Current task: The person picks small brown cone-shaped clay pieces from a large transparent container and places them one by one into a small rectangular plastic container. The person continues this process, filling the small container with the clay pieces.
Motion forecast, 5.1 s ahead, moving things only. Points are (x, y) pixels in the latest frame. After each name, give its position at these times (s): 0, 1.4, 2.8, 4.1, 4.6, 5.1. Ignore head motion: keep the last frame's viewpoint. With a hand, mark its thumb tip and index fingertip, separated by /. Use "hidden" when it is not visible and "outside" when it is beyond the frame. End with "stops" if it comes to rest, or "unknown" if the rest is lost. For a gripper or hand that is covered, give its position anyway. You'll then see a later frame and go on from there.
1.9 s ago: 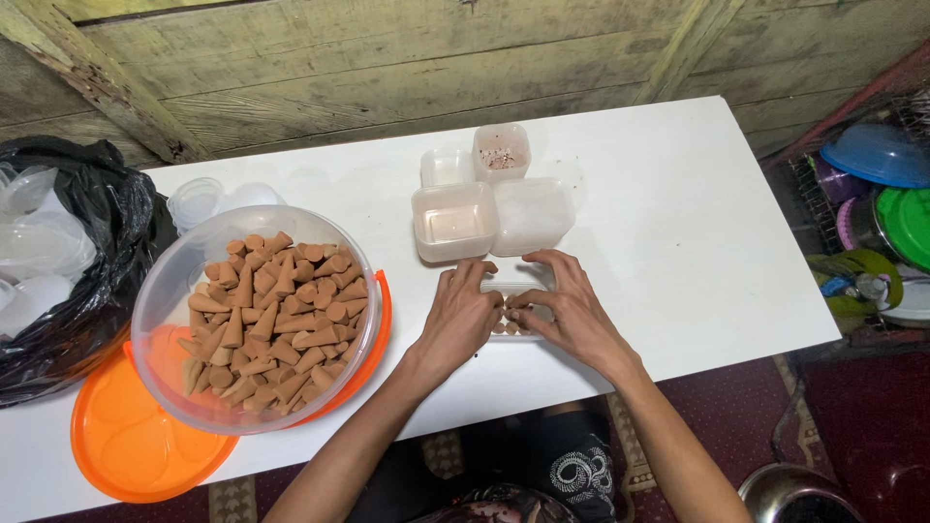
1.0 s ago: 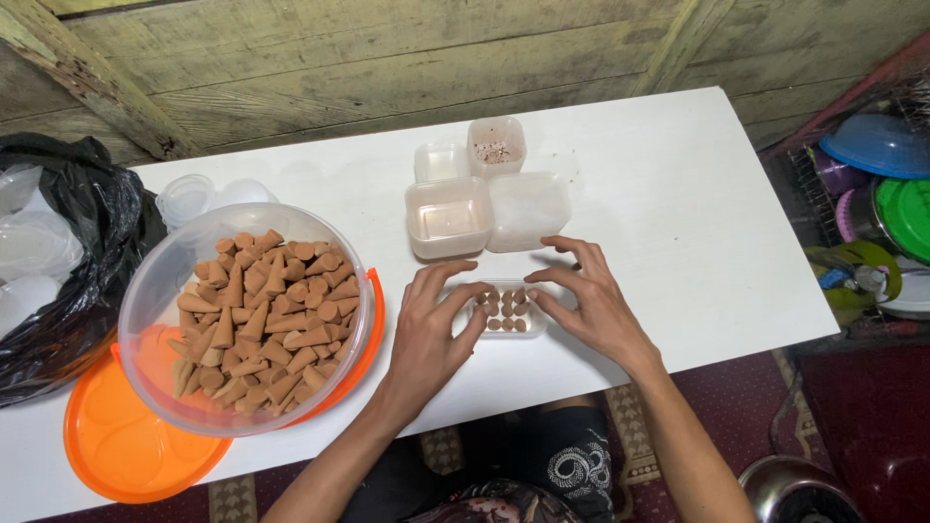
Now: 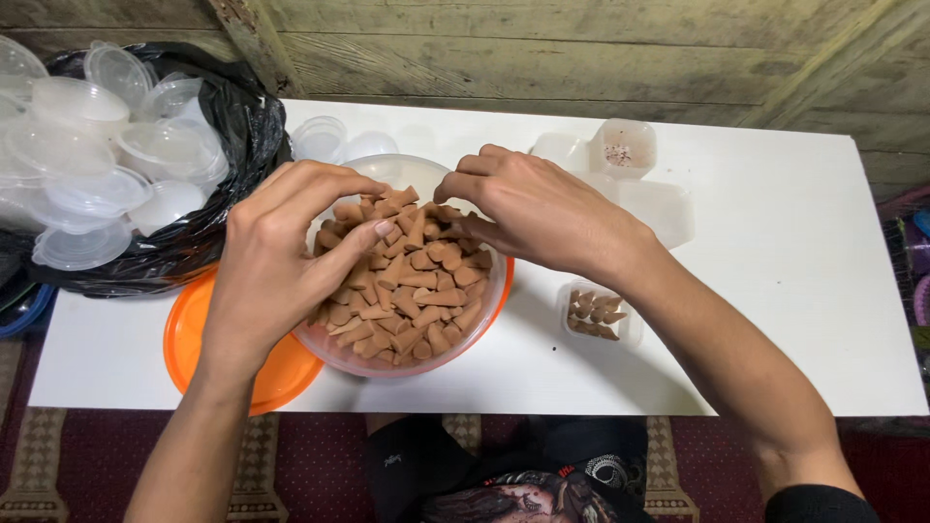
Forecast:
small brown clay cone: hidden (445, 225) (480, 190) (503, 200) (541, 231) (642, 273)
small brown clay cone: hidden hidden hidden (433, 243) (496, 253) (615, 299)
left hand: (384, 222)/(380, 192) (383, 233)/(391, 192) (432, 275)/(466, 239) (429, 242)/(452, 231) (497, 261)/(485, 255) (621, 311)/(615, 301)
right hand: (456, 223)/(448, 205) (439, 242)/(441, 214) (506, 191)/(497, 179) (531, 194)/(512, 191) (571, 244)/(550, 230) (662, 285)/(652, 261)

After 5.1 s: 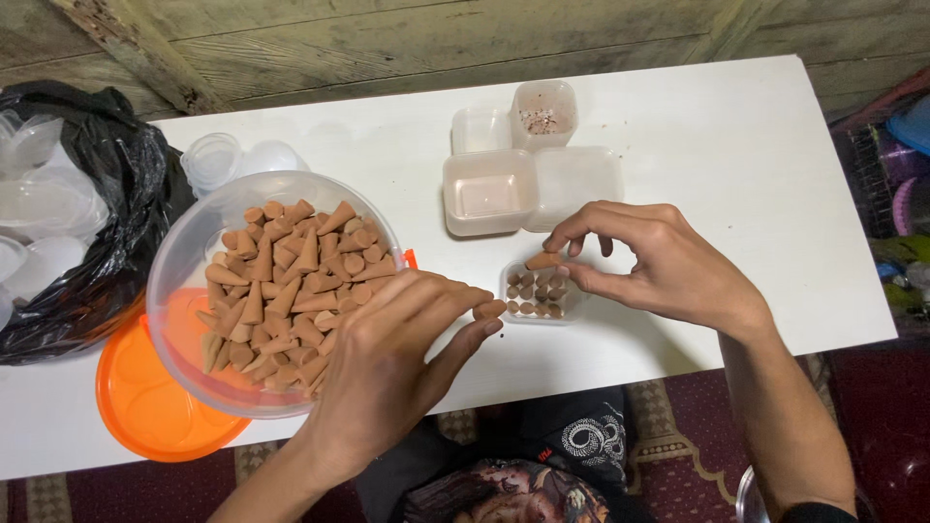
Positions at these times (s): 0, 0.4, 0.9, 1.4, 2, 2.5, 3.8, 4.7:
small brown clay cone: (542, 261) (580, 276) (573, 278) (568, 278) (569, 279) (571, 280) hidden hidden
small brown clay cone: (490, 308) (539, 289) (530, 253) (531, 253) (534, 254) (555, 277) hidden hidden
left hand: (496, 321)/(492, 308) (533, 299)/(539, 285) (520, 256)/(532, 250) (523, 258)/(533, 245) (529, 261)/(532, 248) (552, 282)/(552, 280) (548, 331)/(537, 268) (542, 325)/(534, 267)
right hand: (564, 272)/(551, 247) (592, 284)/(584, 273) (583, 289)/(586, 286) (575, 288)/(580, 284) (574, 285)/(579, 280) (600, 269)/(599, 269) (573, 304)/(577, 304) (564, 291)/(565, 296)

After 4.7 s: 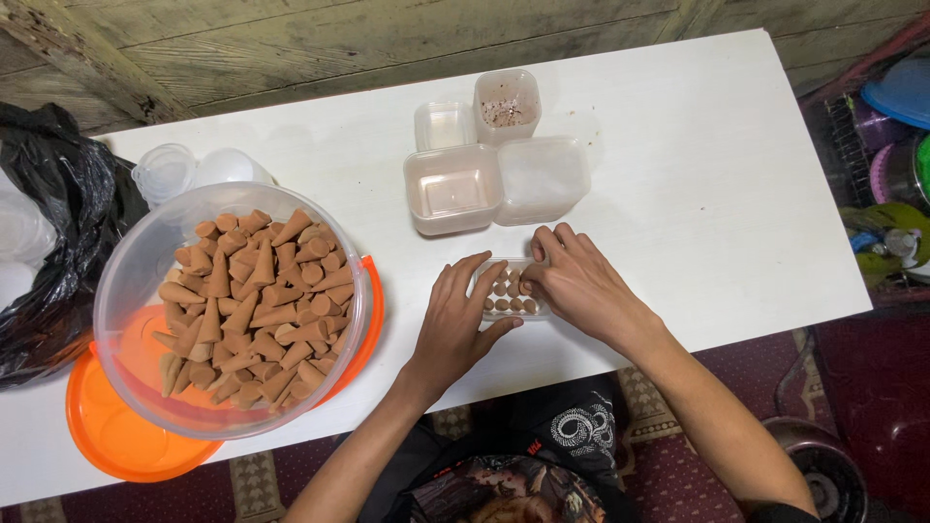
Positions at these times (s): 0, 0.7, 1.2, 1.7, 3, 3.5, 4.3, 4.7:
left hand: (516, 320)/(504, 262) (531, 328)/(522, 280) (539, 325)/(531, 273) (533, 321)/(521, 259) (529, 325)/(516, 265) (469, 444)/(437, 391) (166, 344)/(148, 310) (169, 347)/(158, 316)
right hand: (536, 284)/(538, 290) (539, 275)/(546, 270) (553, 290)/(552, 287) (544, 286)/(540, 283) (543, 273)/(539, 269) (547, 267)/(537, 247) (297, 296)/(273, 279) (286, 296)/(291, 287)

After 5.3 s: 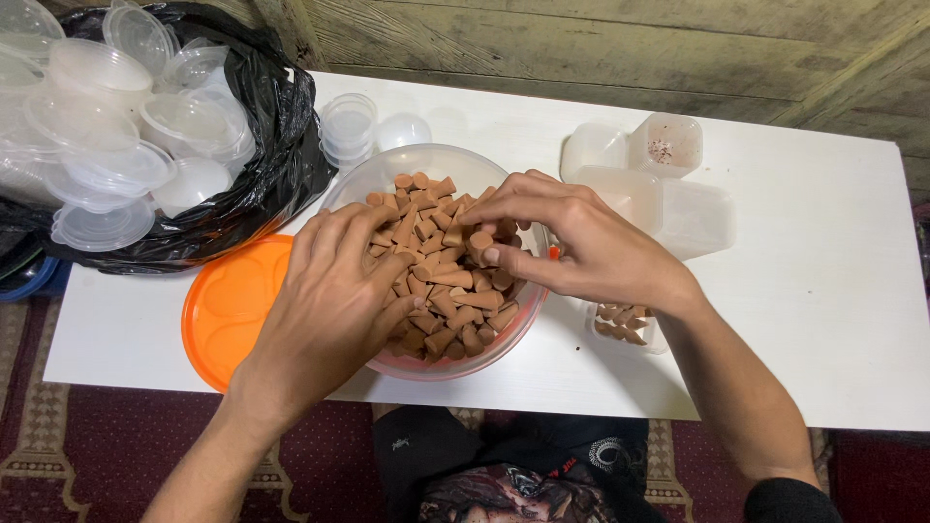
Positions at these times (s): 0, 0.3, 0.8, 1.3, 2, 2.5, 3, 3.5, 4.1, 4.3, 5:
small brown clay cone: (481, 244) (490, 245) (508, 247) (554, 276) (722, 318) (706, 322) (666, 320) (655, 317) (668, 313) (678, 318) (682, 321)
small brown clay cone: hidden hidden (418, 282) (454, 274) (679, 355) (670, 320) (646, 289) (638, 294) (640, 298) (656, 308) hidden
left hand: (414, 301)/(404, 257) (410, 305)/(409, 275) (424, 298)/(418, 281) (456, 289)/(460, 260) (679, 363)/(661, 331) (671, 319)/(660, 306) (643, 280)/(638, 285) (640, 289)/(631, 287) (650, 294)/(635, 291) (659, 305)/(642, 298) (653, 347)/(636, 263)
right hand: (490, 250)/(457, 219) (499, 254)/(469, 232) (513, 261)/(485, 229) (571, 280)/(544, 257) (747, 332)/(728, 298) (717, 331)/(715, 307) (671, 332)/(669, 328) (659, 331)/(664, 330) (671, 326)/(677, 325) (674, 322)/(675, 306) (680, 335)/(684, 317)

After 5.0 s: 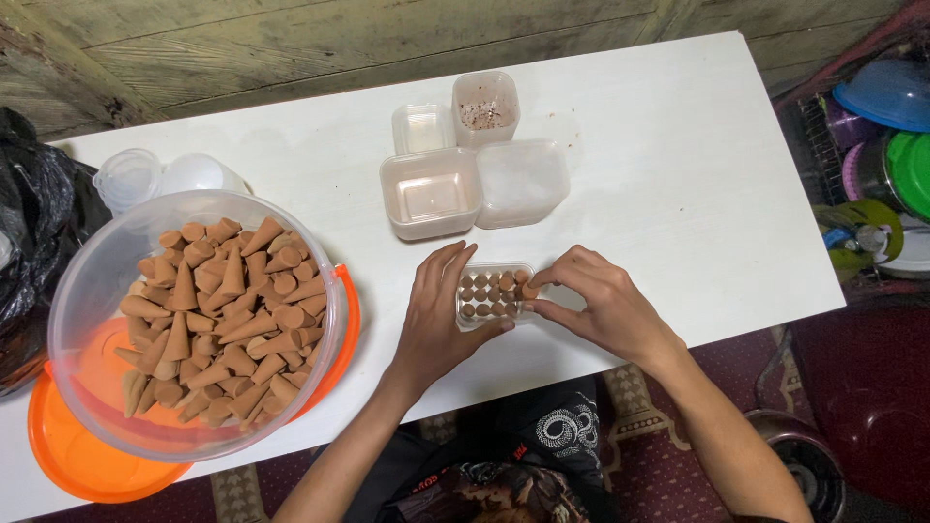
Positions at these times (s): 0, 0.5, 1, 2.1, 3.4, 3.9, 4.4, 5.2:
small brown clay cone: (527, 292) (524, 299) (518, 293) (520, 290) (501, 296) (512, 291) (511, 292) hidden
left hand: (513, 324)/(475, 244) (499, 329)/(472, 257) (496, 327)/(472, 256) (497, 328)/(472, 256) (471, 406)/(449, 336) (493, 328)/(460, 259) (492, 330)/(457, 260) (214, 495)/(172, 447)
right hand: (531, 306)/(527, 288) (527, 318)/(527, 316) (526, 319)/(530, 318) (547, 293)/(536, 296) (511, 300)/(503, 289) (513, 291)/(516, 290) (515, 291)/(514, 290) (433, 298)/(421, 282)

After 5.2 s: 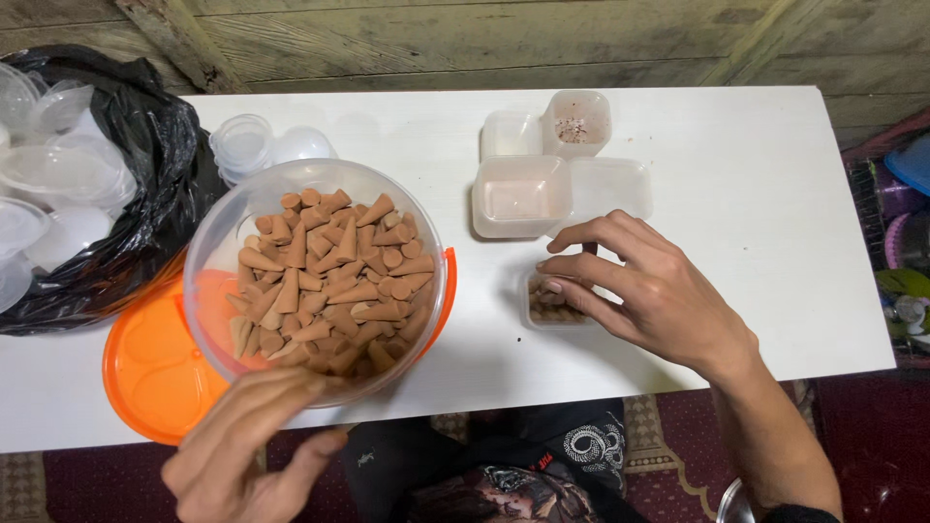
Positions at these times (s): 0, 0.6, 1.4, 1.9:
small brown clay cone: hidden (338, 297) (277, 280) (259, 251)
small brown clay cone: hidden (380, 272) (351, 271) hidden
left hand: (347, 433)/(315, 384) (305, 330)/(322, 293) (278, 294)/(265, 268) (251, 261)/(251, 235)
right hand: (554, 286)/(543, 270) (388, 274)/(365, 262) (363, 282)/(368, 260) (330, 336)/(359, 321)

